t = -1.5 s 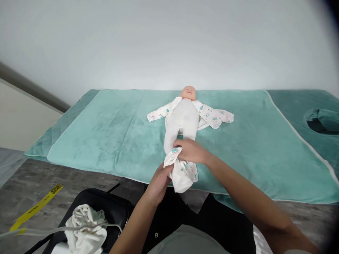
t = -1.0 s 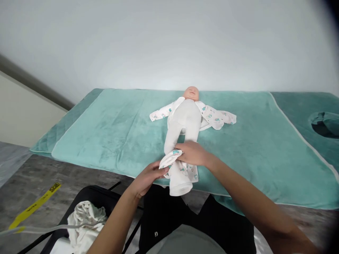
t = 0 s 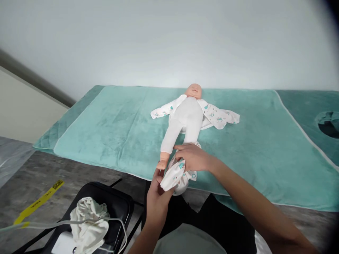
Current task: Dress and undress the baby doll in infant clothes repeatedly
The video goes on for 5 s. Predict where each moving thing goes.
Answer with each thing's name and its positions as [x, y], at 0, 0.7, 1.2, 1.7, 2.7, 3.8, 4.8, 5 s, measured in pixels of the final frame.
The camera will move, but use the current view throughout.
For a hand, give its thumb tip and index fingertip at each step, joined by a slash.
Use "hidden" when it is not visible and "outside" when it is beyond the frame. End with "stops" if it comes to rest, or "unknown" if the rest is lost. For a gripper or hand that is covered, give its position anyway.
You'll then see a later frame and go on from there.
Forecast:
white patterned baby pants: [177, 176] [178, 173] [176, 170] [177, 167] [174, 155] [180, 149] [180, 142] [179, 143]
left hand: [174, 183]/[168, 184] [170, 177]/[170, 170] [167, 169]/[170, 169] [165, 158]/[166, 164] [168, 136]/[166, 134] [176, 119]/[178, 111] [175, 112]/[176, 109] [177, 113]/[178, 106]
right hand: [178, 172]/[178, 164] [176, 171]/[181, 162] [176, 168]/[179, 160] [175, 154]/[184, 156] [176, 136]/[181, 136] [197, 122]/[197, 122] [200, 117]/[201, 121] [201, 115]/[200, 116]

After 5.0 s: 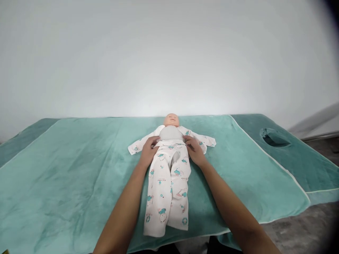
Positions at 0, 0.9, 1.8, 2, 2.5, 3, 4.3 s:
baby doll: [171, 143] [172, 141] [175, 139] [175, 139] [174, 138] [174, 138] [174, 132]
white patterned baby pants: [169, 181] [172, 175] [177, 178] [175, 175] [173, 175] [177, 170] [175, 167]
left hand: [161, 146]/[161, 138] [160, 151]/[162, 150] [165, 146]/[163, 142] [162, 143]/[161, 140] [161, 132]/[160, 135] [162, 134]/[160, 136] [164, 138]/[162, 138]
right hand: [186, 145]/[185, 146] [186, 144]/[189, 149] [187, 144]/[190, 142] [189, 142]/[189, 141] [184, 139]/[184, 138] [184, 130]/[187, 132] [187, 138]/[187, 136]

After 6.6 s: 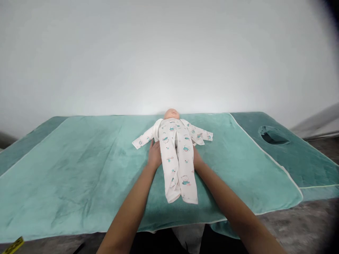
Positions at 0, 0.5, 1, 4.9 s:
baby doll: [174, 133] [175, 136] [175, 145] [175, 145]
white patterned baby pants: [177, 159] [179, 161] [180, 165] [181, 178]
white patterned baby shirt: [174, 131] [174, 131] [174, 131] [171, 139]
left hand: [166, 149]/[167, 143] [167, 160]/[169, 149] [160, 163]/[164, 162] [175, 156]/[181, 151]
right hand: [180, 153]/[177, 146] [181, 163]/[178, 155] unknown

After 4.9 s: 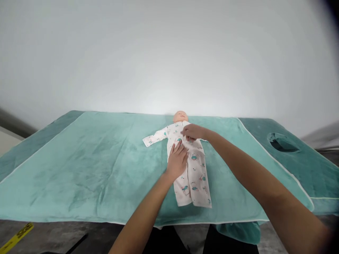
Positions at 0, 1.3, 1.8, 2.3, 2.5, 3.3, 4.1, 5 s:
white patterned baby pants: [190, 174] [190, 174] [188, 174] [187, 180] stops
left hand: [185, 154]/[191, 149] [140, 134]/[139, 135] [185, 206]/[191, 197] [174, 213]/[179, 216] [173, 165]/[175, 166] [179, 121]/[179, 121] stops
right hand: [180, 131]/[187, 134] [226, 135]/[227, 134] [202, 207]/[195, 198] [211, 214]/[211, 209] [209, 171]/[209, 173] [186, 119]/[184, 121] [183, 121]/[183, 122] [182, 125]/[179, 129]

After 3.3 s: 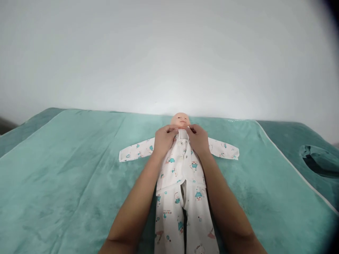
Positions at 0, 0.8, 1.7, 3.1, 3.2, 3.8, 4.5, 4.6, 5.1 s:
left hand: [179, 131]/[179, 131] [182, 132]/[178, 130] [182, 130]/[179, 128] [183, 133]/[182, 133] [182, 132]/[181, 134] [182, 145]/[181, 148] [182, 145]/[182, 147] [183, 143]/[182, 145] [185, 142]/[184, 144]
right hand: [188, 128]/[186, 130] [185, 132]/[184, 132] [182, 138]/[179, 143] [184, 134]/[184, 132] [184, 135]/[184, 132] [184, 151]/[189, 153] [187, 148]/[187, 150] [187, 146]/[188, 147] [187, 146]/[187, 146]

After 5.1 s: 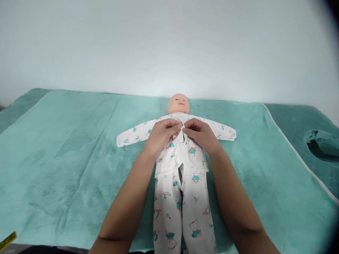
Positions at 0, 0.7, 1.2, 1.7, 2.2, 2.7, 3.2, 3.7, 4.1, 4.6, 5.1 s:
left hand: [182, 125]/[182, 128] [184, 127]/[183, 128] [181, 127]/[180, 120] [182, 140]/[180, 143] [184, 150]/[181, 150] [184, 146]/[183, 149] [186, 147]/[185, 147] [185, 146]/[184, 145] [185, 146]/[185, 146] [182, 147]/[183, 145] [177, 139]/[177, 138]
right hand: [184, 129]/[185, 130] [182, 132]/[186, 129] [183, 127]/[186, 127] [180, 147]/[190, 150] [188, 151]/[192, 154] [191, 144]/[191, 148] [190, 144]/[189, 147] [190, 145]/[188, 148] [187, 151]/[188, 147] [183, 152]/[188, 146] [199, 134]/[197, 135]

